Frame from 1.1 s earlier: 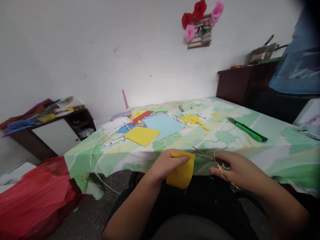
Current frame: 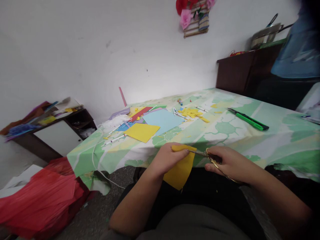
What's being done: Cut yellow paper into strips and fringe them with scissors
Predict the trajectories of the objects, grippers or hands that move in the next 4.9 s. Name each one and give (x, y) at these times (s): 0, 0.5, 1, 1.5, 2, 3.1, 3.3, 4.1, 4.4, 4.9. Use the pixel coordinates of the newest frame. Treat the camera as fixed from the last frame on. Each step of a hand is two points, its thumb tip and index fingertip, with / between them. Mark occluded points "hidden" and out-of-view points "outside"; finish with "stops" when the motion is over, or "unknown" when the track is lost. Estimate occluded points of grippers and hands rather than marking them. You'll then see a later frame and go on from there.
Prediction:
gold-handled scissors: (207, 156) (202, 151) (213, 146) (199, 165) (196, 168) (196, 166) (197, 165) (194, 167) stops
long yellow paper sheet: (180, 167) (185, 151) (198, 137) (172, 142) (172, 141) (179, 142) (182, 144) (184, 150) stops
left hand: (188, 151)/(190, 152) (180, 126)/(181, 126) (181, 151)/(179, 153) (145, 145)/(148, 152) (178, 139)/(181, 146) (183, 145)/(183, 148) (188, 149)/(187, 152) (189, 154)/(190, 160) (189, 154)/(190, 162) (187, 152)/(188, 162)
right hand: (204, 165)/(212, 164) (190, 155)/(189, 149) (203, 143)/(204, 145) (193, 164)/(195, 174) (189, 169)/(193, 176) (191, 167)/(193, 175) (191, 164)/(193, 173) (189, 166)/(190, 177) (188, 169)/(188, 176) (187, 169)/(187, 176)

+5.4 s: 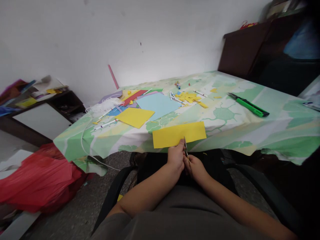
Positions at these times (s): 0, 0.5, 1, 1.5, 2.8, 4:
gold-handled scissors: (187, 154) (188, 155) (208, 156) (204, 142) (190, 163) (185, 159)
long yellow paper sheet: (179, 135) (181, 133) (171, 130) (178, 135) (177, 129) (176, 131)
left hand: (185, 138)/(184, 148) (186, 139)/(184, 145) (169, 134)/(169, 132) (173, 131)/(177, 128) (178, 134)/(179, 137) (178, 141)/(177, 142)
right hand: (181, 156)/(183, 164) (181, 158)/(183, 164) (198, 156)/(197, 160) (190, 144)/(194, 145) (185, 165)/(190, 173) (180, 159)/(183, 168)

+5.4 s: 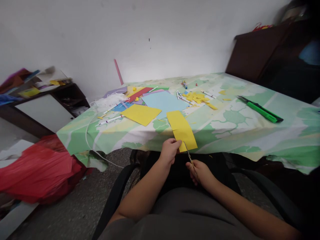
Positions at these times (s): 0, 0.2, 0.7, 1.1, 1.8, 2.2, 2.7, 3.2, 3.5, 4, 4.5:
gold-handled scissors: (192, 163) (192, 162) (191, 154) (190, 154) (189, 155) (189, 155) (190, 157) (190, 157) (190, 157) (190, 156) (214, 158)
long yellow paper sheet: (182, 130) (183, 130) (185, 132) (185, 132) (183, 133) (181, 134) (183, 134) (183, 134) (183, 134) (186, 134) (203, 124)
left hand: (183, 141)/(182, 142) (184, 141)/(183, 143) (186, 144)/(185, 146) (186, 146)/(184, 148) (186, 146)/(184, 148) (181, 137)/(181, 140) (182, 136)/(182, 137) (182, 136)/(182, 138) (182, 136)/(182, 138) (184, 136)/(184, 137) (193, 117)/(191, 119)
right hand: (185, 163)/(189, 170) (186, 160)/(188, 168) (185, 154)/(184, 162) (185, 153)/(181, 161) (182, 156)/(186, 165) (182, 158)/(186, 166) (182, 159)/(187, 167) (182, 161)/(185, 167) (182, 160)/(185, 165) (182, 160)/(185, 165) (206, 159)/(201, 160)

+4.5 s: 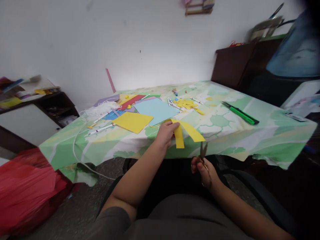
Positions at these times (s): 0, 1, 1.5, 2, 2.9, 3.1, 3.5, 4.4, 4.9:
gold-handled scissors: (202, 161) (221, 155) hidden hidden (203, 141) (204, 146) (204, 154) (202, 155) (201, 158)
long yellow paper sheet: (189, 129) (186, 111) stops
small yellow paper strip: (179, 137) (169, 131) (175, 131) (182, 132) (182, 139) (187, 146) (185, 156) (184, 163) (182, 162)
left hand: (181, 123)/(180, 124) (168, 120)/(167, 119) (167, 118)/(166, 117) (176, 121)/(174, 121) (187, 135)/(187, 132) (192, 139)/(192, 141) (194, 150)/(186, 145) (194, 151)/(193, 153) (192, 154)/(193, 155)
right hand: (195, 162)/(192, 164) (214, 170)/(202, 172) unknown

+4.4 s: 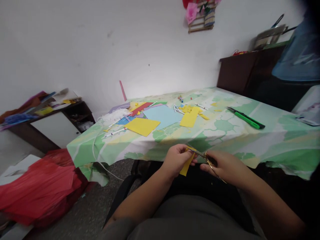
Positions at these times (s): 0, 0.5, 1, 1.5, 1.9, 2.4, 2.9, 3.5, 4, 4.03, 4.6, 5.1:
small yellow paper strip: (187, 161) (185, 160) (185, 158) (190, 155) (190, 155) (190, 153) (193, 148) (192, 147) (189, 153) (189, 153) (191, 147) (192, 147)
right hand: (201, 166)/(210, 166) (199, 168)/(207, 168) (201, 168)/(214, 167) (205, 165)/(218, 164) (204, 165)/(214, 166) (203, 165)/(213, 167) (202, 167)/(210, 166) (201, 165)/(213, 167) (201, 165)/(213, 165) (201, 165)/(213, 165) (201, 166)/(211, 166) (200, 166)/(214, 166)

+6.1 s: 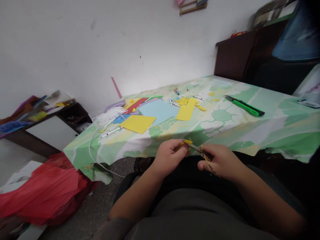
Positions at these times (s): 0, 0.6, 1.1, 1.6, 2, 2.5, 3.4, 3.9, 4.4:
gold-handled scissors: (201, 151) (201, 151) (201, 153) (200, 152) (199, 151) (200, 151) (199, 152) (198, 153) (200, 159)
right hand: (195, 164)/(209, 161) (196, 163)/(209, 160) (194, 164)/(207, 161) (193, 164)/(207, 161) (194, 162)/(208, 161) (194, 162)/(208, 161) (194, 164)/(206, 161) (194, 165)/(203, 163) (195, 171)/(199, 166)

